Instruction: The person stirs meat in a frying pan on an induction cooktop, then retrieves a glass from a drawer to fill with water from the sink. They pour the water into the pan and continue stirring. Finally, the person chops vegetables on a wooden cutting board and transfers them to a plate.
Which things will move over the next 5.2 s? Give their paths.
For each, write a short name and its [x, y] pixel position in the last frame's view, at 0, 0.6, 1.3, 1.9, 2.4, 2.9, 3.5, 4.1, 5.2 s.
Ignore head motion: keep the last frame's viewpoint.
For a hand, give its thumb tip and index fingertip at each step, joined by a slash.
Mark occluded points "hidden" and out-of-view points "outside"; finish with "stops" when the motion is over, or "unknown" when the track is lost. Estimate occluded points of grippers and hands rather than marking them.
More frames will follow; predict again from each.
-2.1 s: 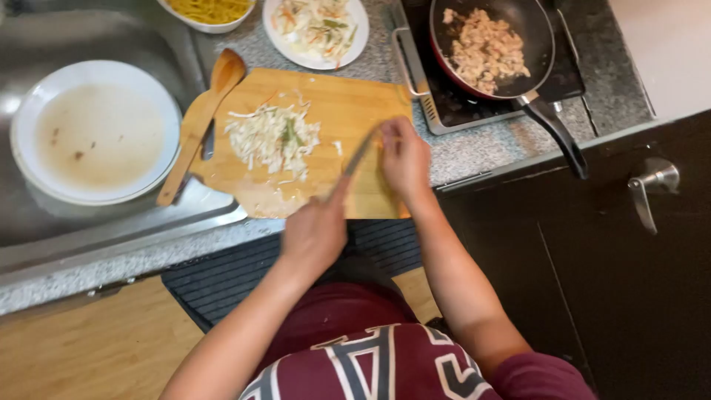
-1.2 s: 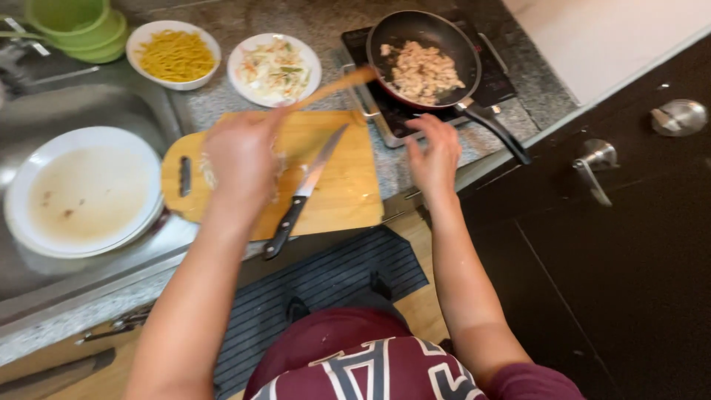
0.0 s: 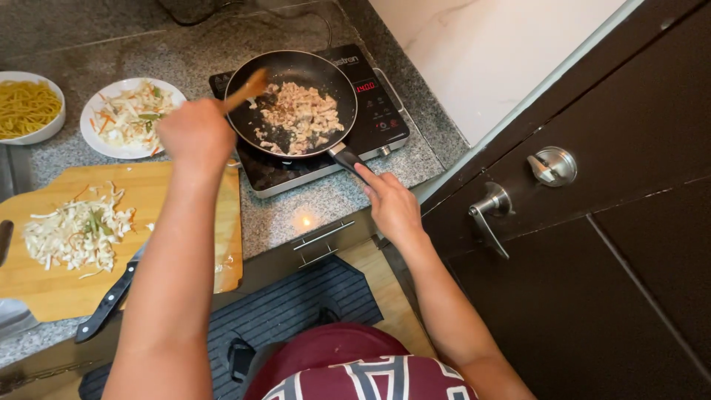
wooden spoon: [231, 102] [266, 137] [226, 115] [251, 110] [280, 141] [241, 138] [259, 148] [278, 101] [212, 142]
left hand: [207, 120]/[212, 121] [241, 159]/[251, 156] [211, 150]/[217, 133] [233, 133]/[246, 120] [258, 163]/[279, 154] [228, 155]/[238, 153] [211, 159]/[248, 155] [272, 105]/[261, 118] [194, 158]/[217, 148]
right hand: [367, 188]/[356, 167] [366, 187]/[356, 165] [366, 188]/[356, 167] [366, 189]/[355, 168] [365, 188]/[355, 167] [365, 188]/[354, 166] [363, 187]/[353, 166] [363, 186]/[353, 166] [342, 192]/[340, 166]

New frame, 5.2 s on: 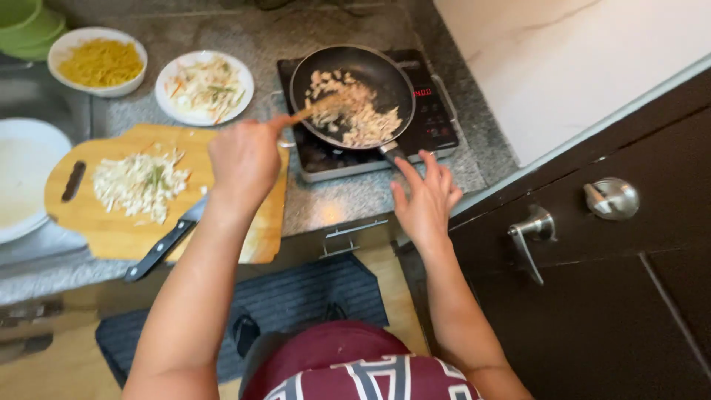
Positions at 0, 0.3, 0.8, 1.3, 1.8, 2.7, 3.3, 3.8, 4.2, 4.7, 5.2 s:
wooden spoon: [293, 118] [187, 139] [146, 182] stops
kitchen drawer with metal bar handle: [355, 229] [355, 229] [355, 229] hidden hidden hidden [358, 205] [355, 224] [366, 273] [383, 288] [383, 298]
left hand: [271, 131]/[291, 125] [174, 171]/[172, 156] [20, 240]/[5, 220] outside outside [16, 323]/[36, 317] [246, 310]/[254, 310] [281, 276]/[286, 262] [322, 297]/[319, 270] [282, 274]/[282, 266] [283, 274]/[294, 267]
right hand: [394, 188]/[396, 163] [305, 191]/[297, 173] [109, 206]/[90, 189] outside outside [105, 274]/[106, 264] [310, 244]/[320, 217] [311, 246]/[326, 232] [350, 284]/[350, 263] [357, 307]/[354, 295] [336, 329]/[334, 312]

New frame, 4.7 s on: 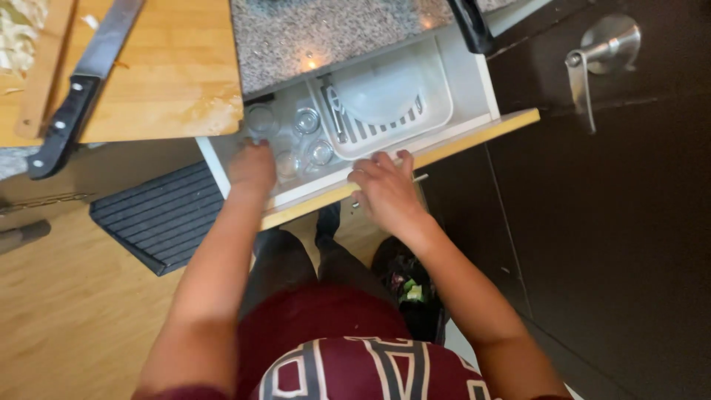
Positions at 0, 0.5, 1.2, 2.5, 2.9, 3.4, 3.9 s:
kitchen drawer with metal bar handle: [383, 172] [380, 176] [372, 171] [334, 90] stops
left hand: [264, 156]/[263, 147] [267, 156]/[280, 147] [282, 165]/[282, 139] outside outside outside outside
right hand: [354, 196]/[350, 182] [329, 219]/[326, 201] [322, 206]/[322, 190] outside outside outside outside

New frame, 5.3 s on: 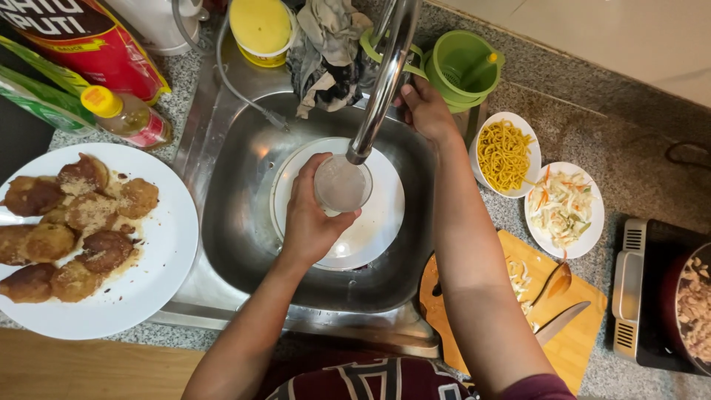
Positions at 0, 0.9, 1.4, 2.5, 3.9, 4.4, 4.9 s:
clear ribbed drinking glass: [342, 186] [398, 253] outside outside outside outside [679, 348]
left hand: [360, 215]/[327, 155] [398, 287]/[394, 219] outside/[585, 387] outside outside outside [650, 370]/[692, 324]
right hand: [404, 85]/[409, 77] [462, 158]/[455, 148] outside outside/[648, 399] outside outside outside

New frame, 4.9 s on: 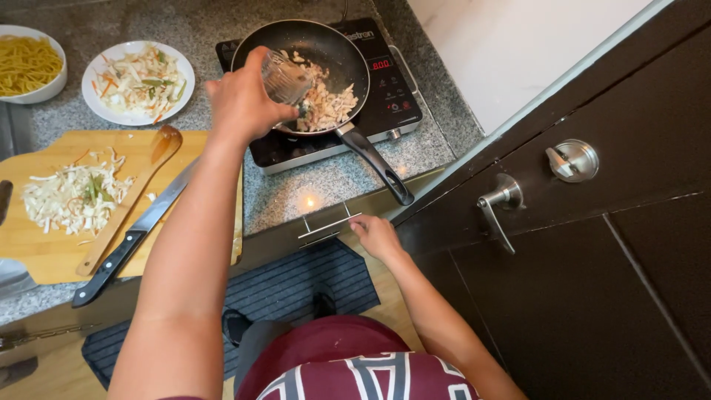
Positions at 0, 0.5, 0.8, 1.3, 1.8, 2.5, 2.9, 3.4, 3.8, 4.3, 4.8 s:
clear ribbed drinking glass: [284, 80] [282, 75] [283, 75] [287, 78] [291, 78] [269, 117] [274, 131] [272, 131] [232, 131] outside outside
left hand: [293, 118]/[264, 51] [286, 116]/[263, 52] [277, 110]/[264, 50] [263, 96]/[276, 50] [258, 91]/[284, 37] [308, 139]/[249, 91] [311, 154]/[256, 104] [309, 154]/[253, 102] [267, 150]/[205, 98] [33, 213]/outside outside
right hand: [354, 226]/[354, 222] [354, 230]/[352, 229] [340, 218]/[335, 212] [366, 164]/[374, 148] [386, 149]/[387, 142] [393, 153]/[411, 139] [392, 146]/[405, 141] [398, 141]/[413, 129] [407, 121]/[411, 105] [148, 155]/[144, 141] outside

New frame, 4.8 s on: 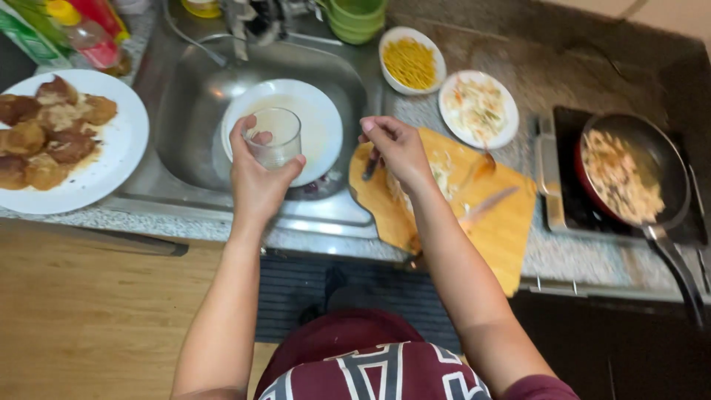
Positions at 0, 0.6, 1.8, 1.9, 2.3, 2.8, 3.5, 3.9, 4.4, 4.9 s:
clear ribbed drinking glass: [273, 139] [243, 103] [251, 91] [251, 90] [253, 93] [254, 105] [260, 115] [257, 112] [254, 107] [271, 125]
left hand: [305, 154]/[252, 112] [269, 126]/[224, 81] [262, 112]/[237, 69] [262, 111]/[237, 68] [263, 116]/[238, 73] [264, 129]/[240, 85] [269, 134]/[244, 97] [267, 131]/[240, 94] [265, 127]/[238, 89] [276, 152]/[255, 101]
right hand: [366, 124]/[364, 124] [307, 47]/[321, 58] [311, 24]/[302, 32] [308, 24]/[300, 30] [309, 32]/[304, 31] [309, 28]/[301, 33] [310, 26]/[305, 33] [309, 29]/[305, 38] [308, 26]/[309, 38] [323, 53]/[326, 60]

